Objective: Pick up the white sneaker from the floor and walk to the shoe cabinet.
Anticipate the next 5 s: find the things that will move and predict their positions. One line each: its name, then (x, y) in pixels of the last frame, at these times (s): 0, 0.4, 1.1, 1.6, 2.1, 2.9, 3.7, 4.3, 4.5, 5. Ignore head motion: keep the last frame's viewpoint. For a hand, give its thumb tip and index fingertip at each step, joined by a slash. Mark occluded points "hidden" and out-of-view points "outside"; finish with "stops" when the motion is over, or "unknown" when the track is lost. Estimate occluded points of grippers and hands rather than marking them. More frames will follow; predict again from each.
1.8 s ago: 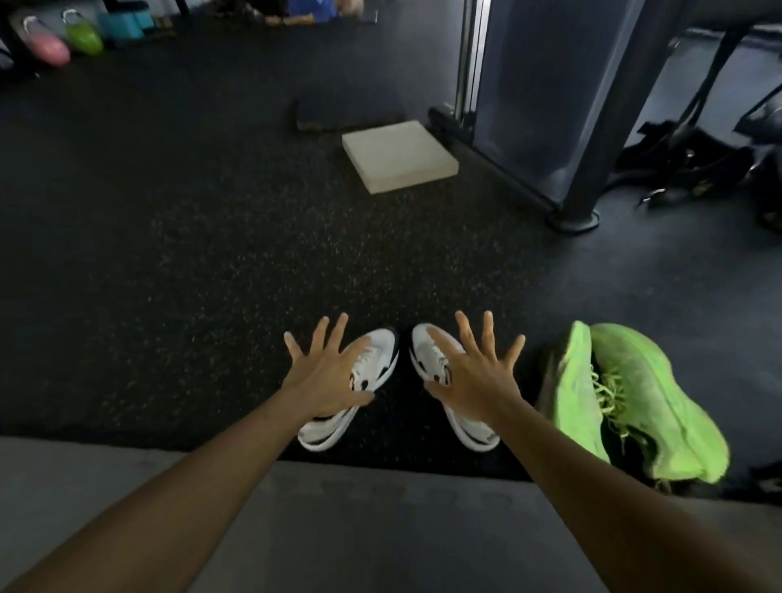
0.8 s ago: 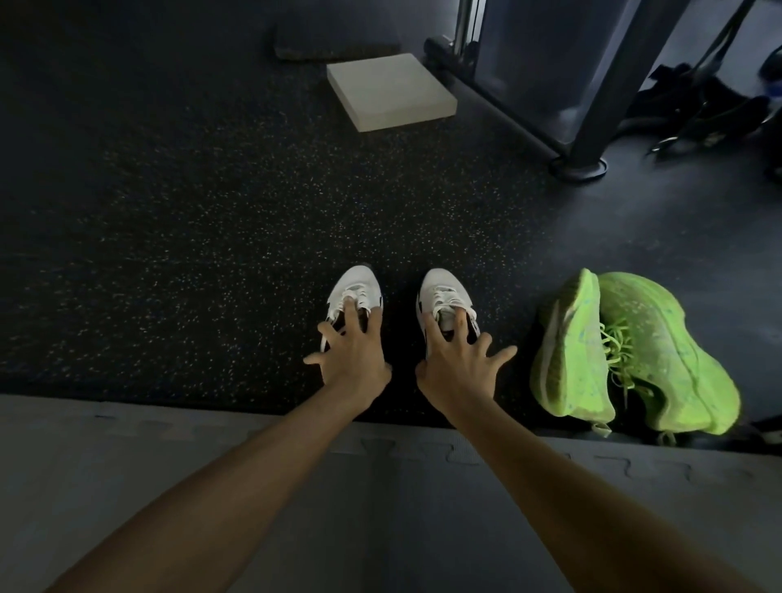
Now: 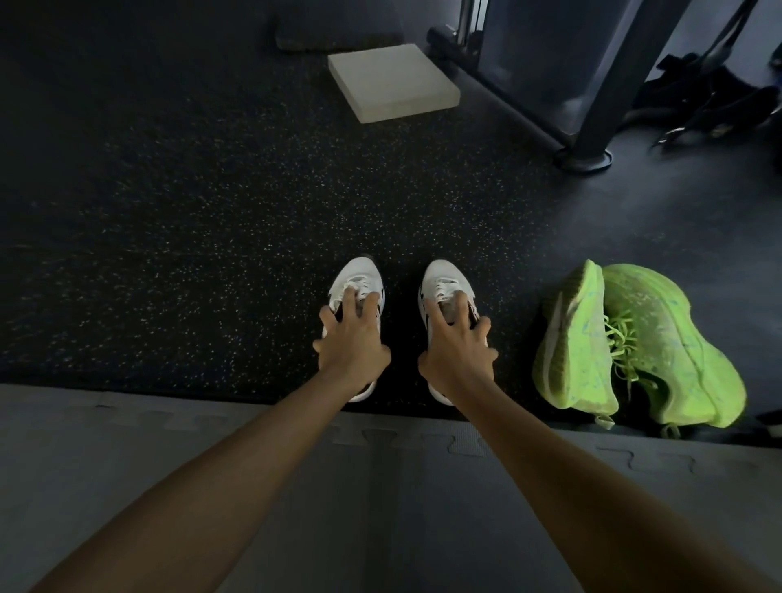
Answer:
left hand: (383, 352)/(374, 297) (378, 350)/(371, 296) outside unknown
right hand: (423, 357)/(430, 298) (436, 357)/(436, 300) outside unknown

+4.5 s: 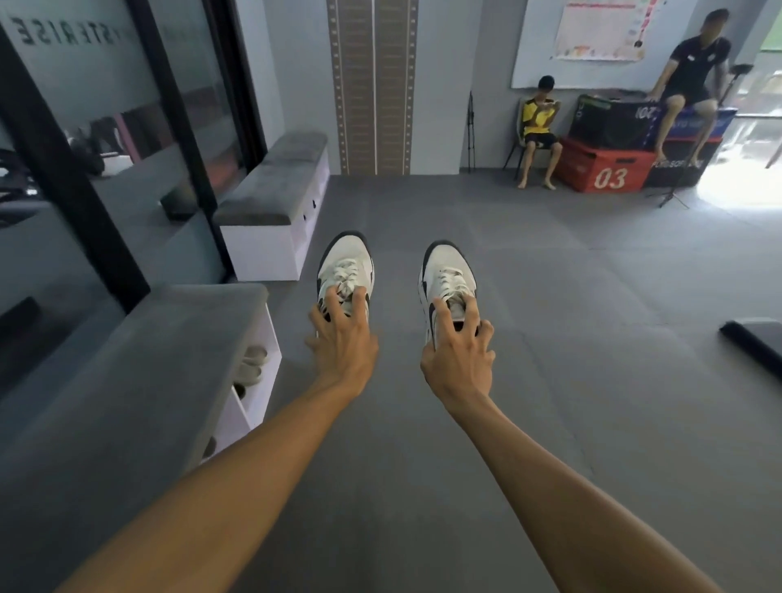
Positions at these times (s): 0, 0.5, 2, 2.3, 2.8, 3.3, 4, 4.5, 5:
white sneaker with black trim: (345, 293) (356, 177) (365, 98) (365, 99) (367, 86) (368, 85) (343, 80) (330, 83) (329, 100)
white sneaker with black trim: (450, 302) (414, 182) (391, 100) (389, 99) (387, 89) (386, 87) (357, 80) (335, 81) (331, 97)
left hand: (364, 339)/(358, 297) (368, 201)/(364, 176) (369, 112)/(368, 101) (370, 109)/(368, 98) (371, 97)/(369, 87) (372, 95)/(370, 86) (348, 88)/(344, 81) (336, 90)/(330, 83) (335, 105)/(329, 100)
right hand: (437, 348)/(441, 306) (407, 204)/(408, 181) (386, 111)/(388, 100) (385, 106)/(386, 97) (383, 96)/(385, 88) (383, 93)/(384, 85) (357, 87)/(356, 80) (339, 89)/(335, 82) (337, 104)/(332, 97)

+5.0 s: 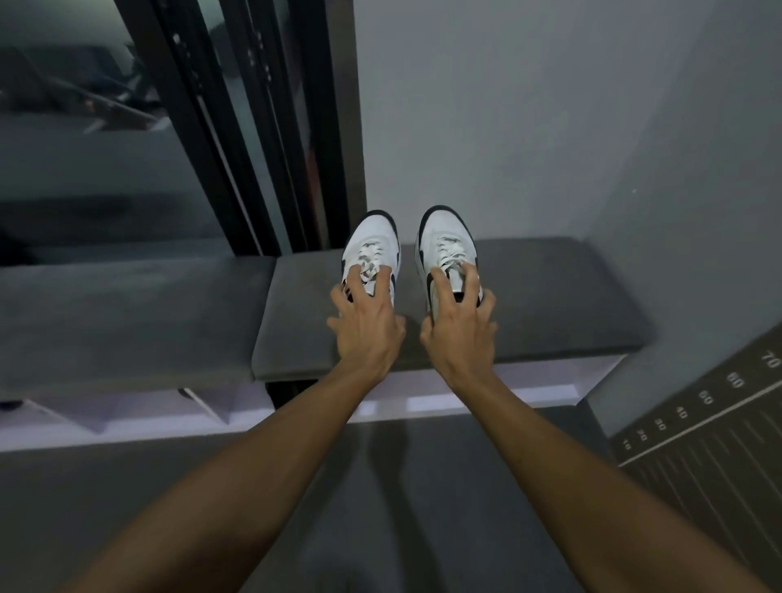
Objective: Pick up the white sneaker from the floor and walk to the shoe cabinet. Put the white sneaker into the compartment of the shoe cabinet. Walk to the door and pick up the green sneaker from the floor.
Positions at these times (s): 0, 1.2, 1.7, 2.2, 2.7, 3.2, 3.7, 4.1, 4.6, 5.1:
white sneaker with black trim: (369, 271) (369, 398) (365, 383) (365, 384) (364, 385) (365, 385) (364, 390) (364, 390) hidden hidden
white sneaker with black trim: (448, 269) (401, 403) (391, 383) (386, 383) (386, 385) (386, 386) (383, 393) (383, 393) hidden hidden
left hand: (396, 318)/(383, 271) (381, 407)/(372, 390) (376, 389)/(369, 370) (372, 378)/(370, 371) (373, 396)/(373, 378) (374, 397)/(373, 381) (374, 413)/(367, 403) (324, 426)/(314, 415) outside outside
right hand: (430, 321)/(440, 272) (392, 412)/(396, 392) (386, 389)/(386, 371) (380, 383)/(379, 369) (378, 395)/(377, 383) (379, 397)/(375, 386) (380, 411)/(382, 397) (354, 425)/(352, 410) outside outside

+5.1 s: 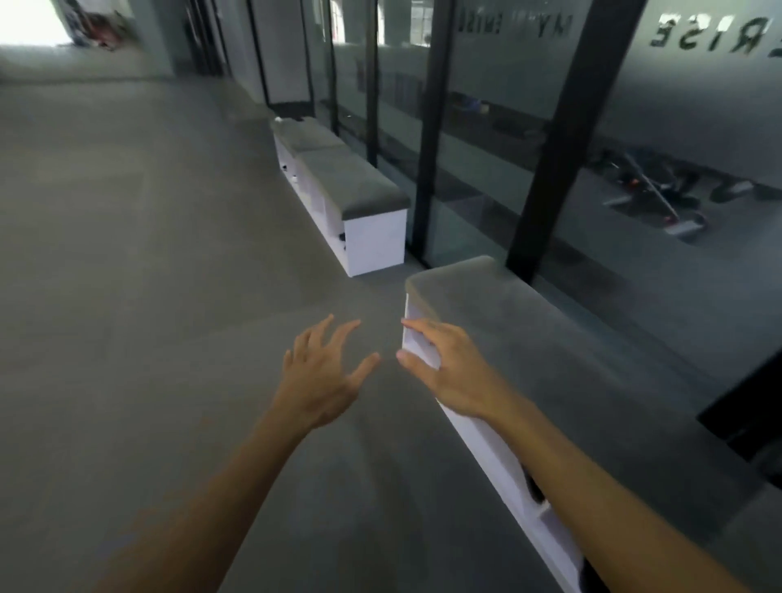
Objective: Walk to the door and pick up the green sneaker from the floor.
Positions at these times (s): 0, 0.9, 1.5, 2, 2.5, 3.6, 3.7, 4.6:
left hand: (371, 352)/(354, 316) (249, 154)/(241, 152) (233, 108)/(226, 109) (226, 90)/(223, 93) (219, 79)/(215, 80) (220, 62)/(218, 66) (222, 62)/(222, 65) (267, 49)/(268, 51)
right hand: (396, 346)/(398, 311) (268, 152)/(271, 144) (247, 106)/(248, 104) (238, 90)/(239, 89) (228, 76)/(227, 76) (227, 60)/(227, 61) (229, 60)/(229, 61) (269, 50)/(272, 51)

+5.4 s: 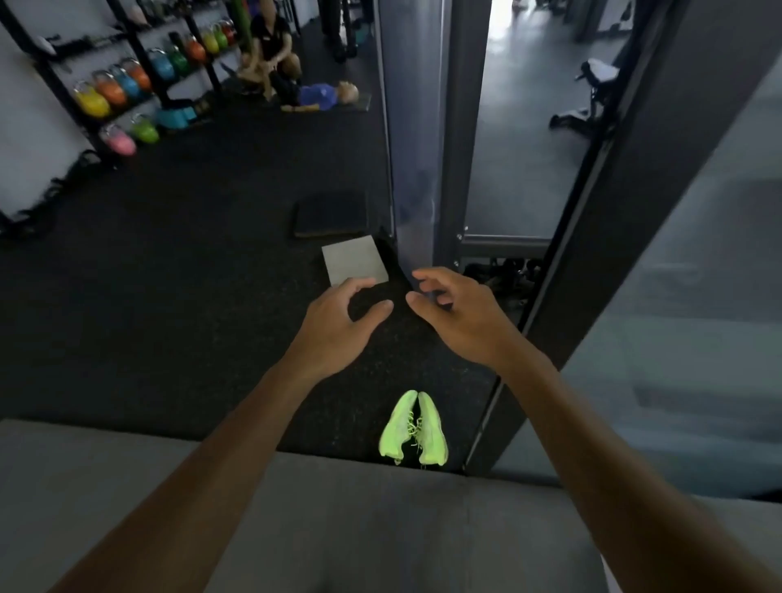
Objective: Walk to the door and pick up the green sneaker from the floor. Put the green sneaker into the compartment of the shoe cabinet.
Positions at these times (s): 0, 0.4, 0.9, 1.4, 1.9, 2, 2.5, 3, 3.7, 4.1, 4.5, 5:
neon green sneaker: (398, 427) (398, 427) (398, 427) (395, 422) (387, 424) (387, 424) (387, 426) (387, 423) (385, 420) (374, 369) (326, 288) (224, 194)
neon green sneaker: (431, 429) (431, 429) (431, 429) (436, 426) (414, 429) (414, 429) (413, 429) (414, 427) (415, 423) (413, 373) (384, 301) (344, 202)
left hand: (389, 299)/(380, 278) (396, 372)/(390, 350) (406, 458)/(406, 431) (398, 437)/(398, 421) (383, 431)/(383, 418) (380, 432)/(382, 418) (393, 426)/(389, 412) (398, 444)/(398, 417) (393, 441)/(395, 418) (381, 396)/(381, 374) (334, 332)/(333, 294) (244, 273)/(237, 199)
right hand: (409, 295)/(412, 272) (412, 356)/(421, 337) (416, 449)/(420, 430) (429, 449)/(430, 425) (416, 445)/(419, 425) (418, 445)/(421, 426) (407, 431)/(415, 418) (402, 441)/(407, 417) (404, 442)/(408, 417) (400, 404)/(403, 377) (368, 344)/(370, 301) (304, 286)/(304, 199)

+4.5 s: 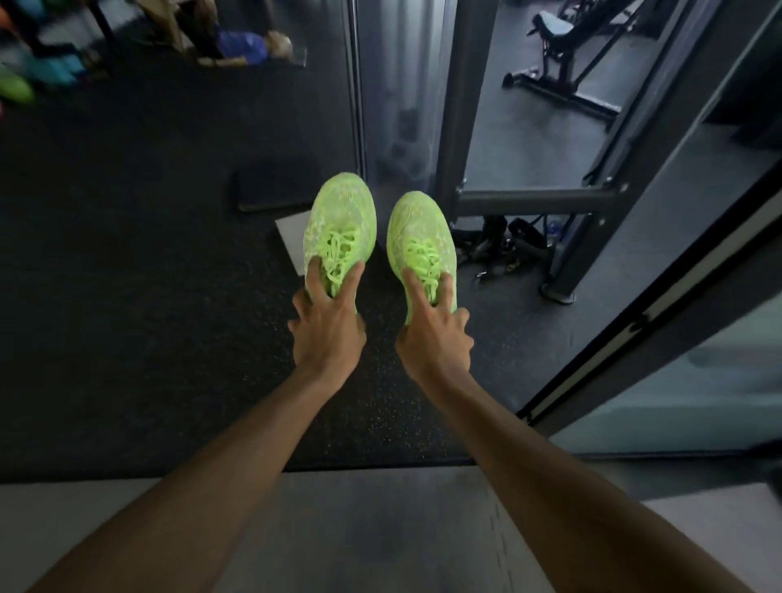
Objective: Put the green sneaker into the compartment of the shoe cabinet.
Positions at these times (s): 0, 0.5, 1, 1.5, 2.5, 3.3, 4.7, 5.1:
neon green sneaker: (338, 254) outside hidden hidden hidden hidden hidden hidden
neon green sneaker: (423, 268) outside hidden hidden hidden hidden hidden hidden
left hand: (357, 319)/(354, 262) (261, 186)/outside unknown
right hand: (411, 332)/(412, 268) (437, 204)/outside unknown

